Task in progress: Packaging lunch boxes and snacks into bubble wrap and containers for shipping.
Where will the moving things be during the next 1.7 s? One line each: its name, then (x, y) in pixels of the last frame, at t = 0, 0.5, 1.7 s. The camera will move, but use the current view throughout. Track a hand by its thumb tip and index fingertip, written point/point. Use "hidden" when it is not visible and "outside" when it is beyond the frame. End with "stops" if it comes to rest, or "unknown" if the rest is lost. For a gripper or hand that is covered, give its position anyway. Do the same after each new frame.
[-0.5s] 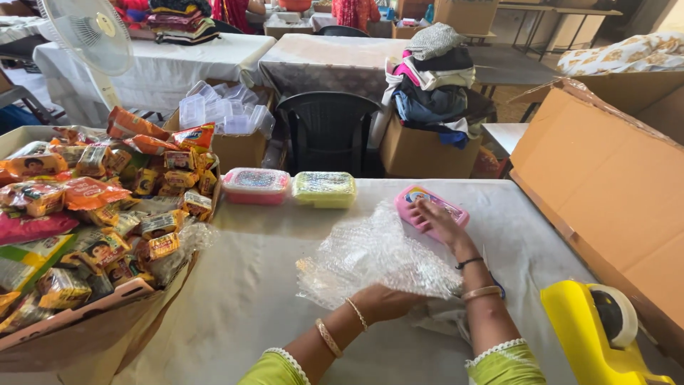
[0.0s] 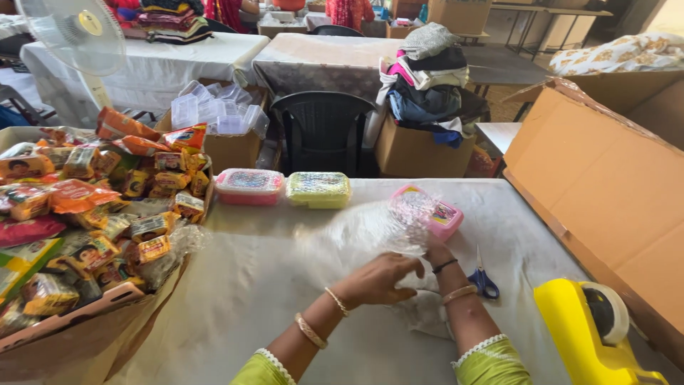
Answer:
clear bubble wrap sheet: (361, 241) (364, 241) (320, 233)
pink lunch box with cartoon lid: (427, 212) (430, 209) (435, 199)
left hand: (413, 296)/(420, 276) (319, 241)/(309, 235) (364, 261)/(363, 241)
right hand: (416, 217)/(402, 217) (434, 203)/(418, 200) (438, 212)/(463, 196)

